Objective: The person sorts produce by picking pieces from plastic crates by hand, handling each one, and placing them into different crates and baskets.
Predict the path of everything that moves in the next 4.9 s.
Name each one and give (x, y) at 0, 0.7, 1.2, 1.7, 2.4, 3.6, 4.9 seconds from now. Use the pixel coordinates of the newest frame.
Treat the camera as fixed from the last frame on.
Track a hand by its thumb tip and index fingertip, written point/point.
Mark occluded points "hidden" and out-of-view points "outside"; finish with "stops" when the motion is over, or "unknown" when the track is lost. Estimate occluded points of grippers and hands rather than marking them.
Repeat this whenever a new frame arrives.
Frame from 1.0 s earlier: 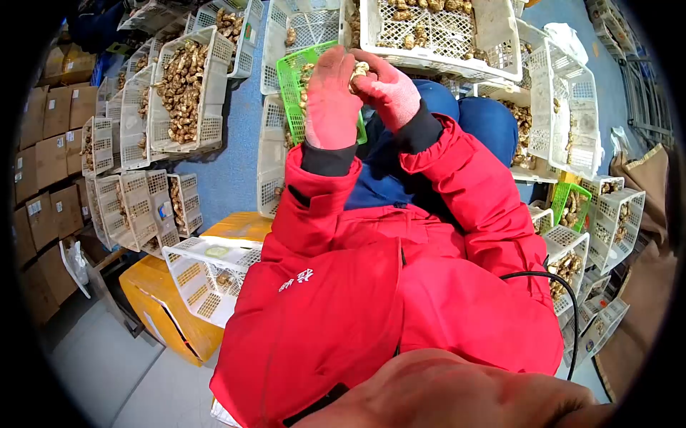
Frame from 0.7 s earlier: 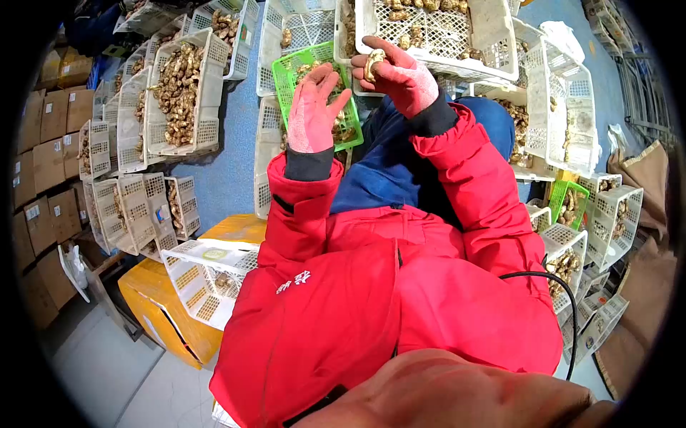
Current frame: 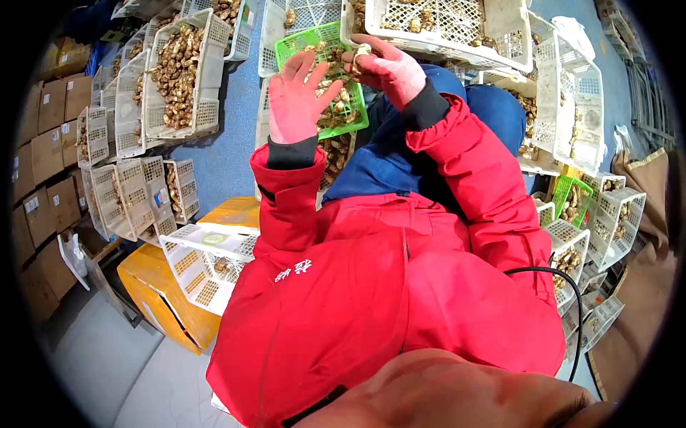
green plastic basket of mushrooms: (320, 82) (320, 82) (320, 82) (318, 77) (318, 82) (258, 67) (258, 67)
pale mushroom with brown cap: (360, 58) (332, 70) hidden hidden hidden hidden hidden
left hand: (274, 78)/(301, 56) (236, 97)/(256, 76) (290, 111)/(292, 104) (338, 96)/(329, 91) (296, 117)/(294, 118) (322, 73)/(339, 72) outside
right hand: (365, 58)/(354, 42) (335, 76)/(328, 61) (350, 60)/(340, 55) (348, 52)/(339, 49) (348, 50)/(339, 46) (345, 52)/(321, 51) outside

